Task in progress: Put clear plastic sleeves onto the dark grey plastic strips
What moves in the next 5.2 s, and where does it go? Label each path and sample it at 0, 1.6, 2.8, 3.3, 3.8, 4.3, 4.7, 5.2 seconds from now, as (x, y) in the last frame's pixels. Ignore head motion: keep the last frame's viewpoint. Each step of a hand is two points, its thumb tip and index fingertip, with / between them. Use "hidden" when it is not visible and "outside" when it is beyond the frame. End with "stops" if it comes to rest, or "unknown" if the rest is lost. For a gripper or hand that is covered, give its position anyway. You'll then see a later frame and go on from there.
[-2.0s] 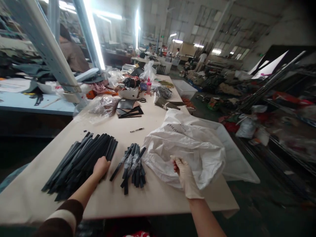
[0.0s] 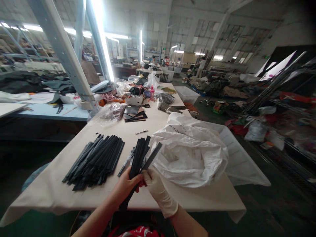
bunch of dark grey plastic strips: (135, 168) hidden (140, 179) (136, 174) (129, 174) (128, 164) (127, 158) (160, 156)
dark grey plastic strip: hidden hidden (150, 180) (156, 171) (144, 170) hidden hidden hidden
clear plastic sleeve: hidden (177, 153) (168, 162) (163, 167) (142, 173) hidden hidden hidden
right hand: (145, 171)/(143, 177) (176, 153)/(177, 157) (167, 160)/(166, 165) (155, 170)/(149, 173) (152, 160)/(143, 163) (171, 158)/(170, 160) (176, 160)/(176, 161) (180, 152)/(177, 154)

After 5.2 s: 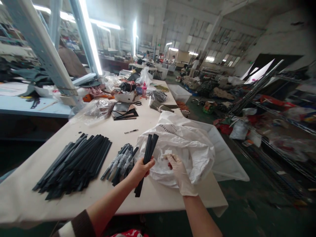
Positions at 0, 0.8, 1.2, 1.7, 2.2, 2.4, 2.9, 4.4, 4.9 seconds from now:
bunch of dark grey plastic strips: (147, 160) (139, 168) (138, 169) (133, 173) (117, 170) (116, 162) (128, 158) (127, 179) (127, 177)
bunch of clear plastic sleeves: (167, 157) (155, 167) (149, 173) (146, 177) (133, 174) (130, 165) (143, 179) (157, 172) (151, 171)
left hand: (156, 160)/(154, 158) (146, 171)/(144, 171) (143, 175)/(142, 176) (138, 181)/(136, 182) (124, 176)/(121, 179) (121, 168)/(119, 171) (133, 164)/(131, 166) (128, 188)/(124, 193) (128, 185)/(124, 191)

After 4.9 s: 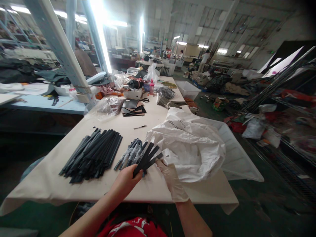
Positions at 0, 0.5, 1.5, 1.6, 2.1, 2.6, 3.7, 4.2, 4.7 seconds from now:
bunch of dark grey plastic strips: (140, 166) (129, 168) (128, 155) (128, 149) (138, 158) (132, 171) (132, 163) (136, 153) (142, 166)
dark grey plastic strip: (149, 165) (145, 165) (134, 152) hidden hidden hidden hidden hidden hidden
dark grey plastic strip: hidden hidden hidden hidden hidden (142, 169) (142, 159) (140, 149) hidden
bunch of clear plastic sleeves: (162, 162) (157, 160) (150, 157) (150, 154) (148, 159) (160, 158) hidden (151, 150) (155, 161)
left hand: (141, 172)/(138, 177) (136, 171)/(133, 174) (131, 152)/(132, 154) (131, 149)/(131, 153) (142, 157)/(140, 162) (135, 174)/(134, 176) (135, 163)/(134, 169) (140, 153)/(140, 158) (142, 171)/(140, 179)

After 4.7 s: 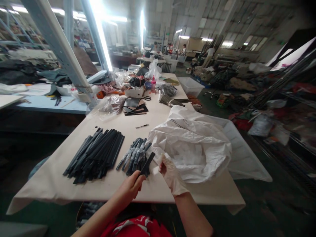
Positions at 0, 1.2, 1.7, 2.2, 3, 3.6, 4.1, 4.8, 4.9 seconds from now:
bunch of dark grey plastic strips: (145, 169) (151, 173) (133, 150) hidden hidden hidden hidden hidden hidden
bunch of dark grey plastic strips: hidden hidden hidden hidden hidden hidden (114, 145) (119, 153) (120, 158)
bunch of clear plastic sleeves: (159, 163) (152, 170) (135, 148) hidden hidden hidden hidden hidden hidden
bunch of clear plastic sleeves: hidden hidden hidden (174, 143) (154, 162) (140, 160) (148, 153) (153, 149) (153, 151)
left hand: (145, 174)/(143, 182) (147, 180)/(143, 188) (131, 148)/(130, 154) (135, 144)/(132, 144) (157, 161)/(153, 166) (141, 152)/(142, 158) (116, 148)/(117, 146) (126, 152)/(126, 150) (126, 160)/(126, 157)
right hand: (162, 155)/(162, 163) (161, 161)/(149, 160) (186, 149)/(186, 150) (174, 138)/(174, 142) (150, 165)/(146, 164) (144, 159)/(141, 163) (148, 151)/(148, 156) (156, 142)/(156, 148) (155, 145)/(155, 151)

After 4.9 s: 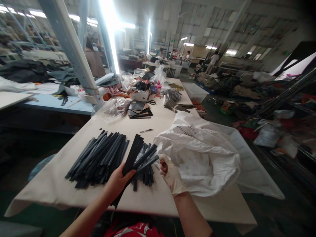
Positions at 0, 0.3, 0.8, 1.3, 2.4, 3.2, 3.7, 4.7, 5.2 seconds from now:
bunch of dark grey plastic strips: (128, 167) (131, 177) (132, 183) (139, 189) hidden (149, 174) (143, 177) (152, 174) (140, 173)
dark grey plastic strip: (143, 168) (146, 182) (146, 189) (155, 181) hidden hidden hidden hidden hidden
bunch of clear plastic sleeves: (161, 161) (167, 167) (164, 177) (160, 191) (159, 161) (161, 174) (155, 195) (154, 209) (170, 174)
left hand: (134, 170)/(133, 166) (136, 185)/(133, 178) (143, 186)/(141, 181) (147, 202)/(143, 200) unknown
right hand: (164, 155)/(163, 161) (168, 162)/(166, 167) unknown

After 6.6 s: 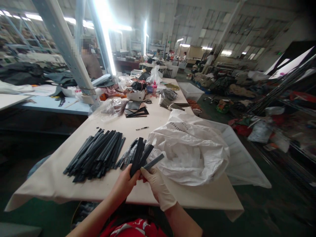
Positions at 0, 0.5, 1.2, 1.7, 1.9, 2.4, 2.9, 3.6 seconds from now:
bunch of dark grey plastic strips: (135, 166) (129, 164) (125, 150) (122, 149) (122, 152) (154, 155) (147, 159) (133, 168)
dark grey plastic strip: (148, 167) (146, 161) (140, 150) hidden hidden hidden hidden hidden
bunch of clear plastic sleeves: (155, 162) (147, 161) (140, 150) hidden hidden hidden hidden hidden
clear plastic sleeve: hidden hidden hidden hidden (195, 146) (164, 177) (153, 186) (157, 170)
left hand: (139, 172)/(138, 173) (137, 169)/(132, 173) (129, 149)/(128, 152) (130, 151)/(126, 156) (131, 151)/(126, 159) (164, 158)/(159, 161) (157, 161)/(152, 165) (144, 165)/(140, 170)
right hand: (145, 165)/(144, 172) (154, 153)/(144, 157) (154, 149)/(151, 153) unknown

